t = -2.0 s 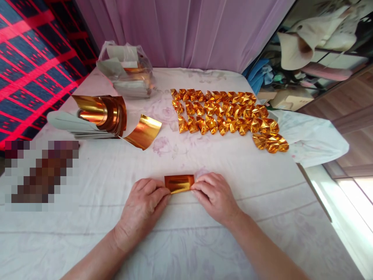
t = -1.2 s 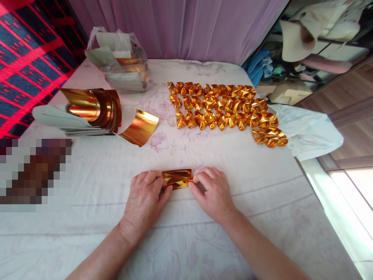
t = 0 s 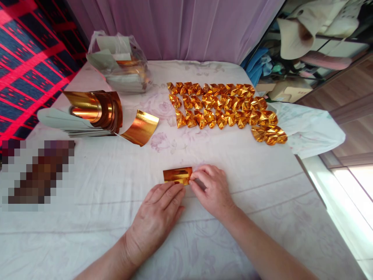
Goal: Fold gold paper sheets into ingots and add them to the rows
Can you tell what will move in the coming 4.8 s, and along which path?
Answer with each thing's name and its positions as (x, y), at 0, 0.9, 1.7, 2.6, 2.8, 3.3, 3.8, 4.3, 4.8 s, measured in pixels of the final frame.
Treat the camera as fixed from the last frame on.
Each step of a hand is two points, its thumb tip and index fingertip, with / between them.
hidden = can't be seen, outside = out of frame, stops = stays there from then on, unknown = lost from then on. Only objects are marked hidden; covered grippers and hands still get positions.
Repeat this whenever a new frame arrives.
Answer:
left hand: (180, 203)/(184, 191) (184, 202)/(186, 187) (180, 204)/(184, 188) (168, 205)/(171, 189) (170, 205)/(170, 188) (169, 209)/(169, 189) (163, 206)/(170, 189) (165, 209)/(171, 189) (167, 209)/(171, 190)
right hand: (192, 179)/(191, 181) (191, 178)/(192, 178) (191, 175)/(192, 176) (196, 178)/(190, 174) (182, 198)/(175, 184) (181, 201)/(176, 182) (181, 200)/(181, 178) (180, 197)/(183, 174) (186, 194)/(188, 172)

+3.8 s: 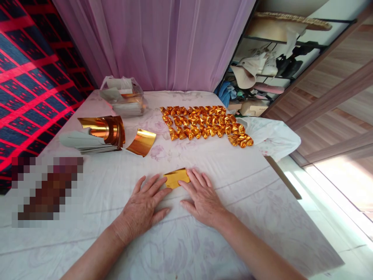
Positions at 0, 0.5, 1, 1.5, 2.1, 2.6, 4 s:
left hand: (165, 208)/(170, 192) (167, 210)/(171, 192) (169, 209)/(171, 192) (170, 206)/(169, 192) (183, 214)/(183, 191) (167, 219)/(168, 197) (164, 191)/(165, 192)
right hand: (181, 201)/(178, 182) (179, 199)/(179, 178) (184, 195)/(184, 176) (186, 193)/(189, 172) (182, 196)/(182, 178) (183, 195)/(183, 179) (190, 183)/(186, 184)

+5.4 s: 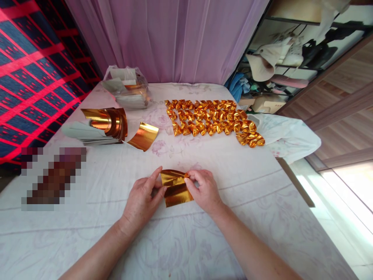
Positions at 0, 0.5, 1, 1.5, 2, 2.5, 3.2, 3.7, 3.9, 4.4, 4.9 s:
left hand: (163, 186)/(163, 166) (165, 190)/(167, 187) (173, 200)/(176, 187) stops
right hand: (188, 177)/(186, 178) (187, 177)/(185, 177) (187, 177)/(184, 175) (188, 177)/(185, 174) (190, 176)/(186, 171) (190, 176)/(187, 177) (184, 183)/(178, 182) (188, 182)/(182, 182) (187, 183)/(181, 181) (180, 189)/(174, 182) (188, 187)/(182, 182)

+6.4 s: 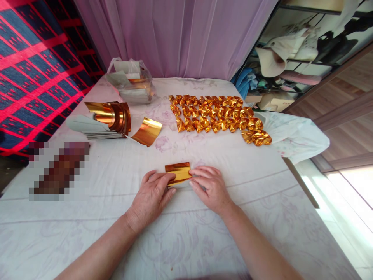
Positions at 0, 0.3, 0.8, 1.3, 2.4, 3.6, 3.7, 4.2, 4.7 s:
left hand: (174, 189)/(176, 178) (174, 193)/(181, 182) (189, 213)/(188, 192) (188, 213)/(188, 191) (188, 212)/(188, 189) (187, 211)/(187, 188) stops

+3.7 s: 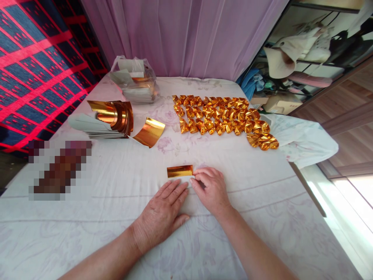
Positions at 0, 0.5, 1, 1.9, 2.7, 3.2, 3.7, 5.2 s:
right hand: (192, 177)/(193, 183) (192, 177)/(194, 182) (198, 180)/(193, 180) (194, 186)/(189, 179) (194, 186)/(189, 179) (194, 182)/(192, 183) (195, 182)/(193, 184) (191, 179)/(190, 179)

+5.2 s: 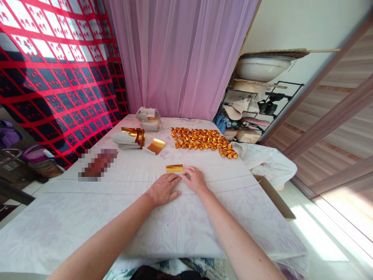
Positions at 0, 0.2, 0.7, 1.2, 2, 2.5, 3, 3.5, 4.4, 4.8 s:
left hand: (180, 193)/(182, 180) (179, 193)/(181, 180) (175, 193)/(178, 180) (169, 194)/(173, 182) (169, 192)/(168, 185) (169, 189)/(173, 180) (169, 189)/(172, 181) (171, 187)/(171, 182) (170, 182)/(171, 181) (169, 180)/(171, 174)
right hand: (183, 176)/(182, 176) (182, 176)/(183, 176) (183, 176)/(183, 177) (184, 177)/(183, 178) (185, 176)/(184, 179) (175, 186)/(172, 179) (188, 184)/(185, 179) (186, 180)/(186, 175) (183, 175)/(181, 170) (184, 176)/(181, 171)

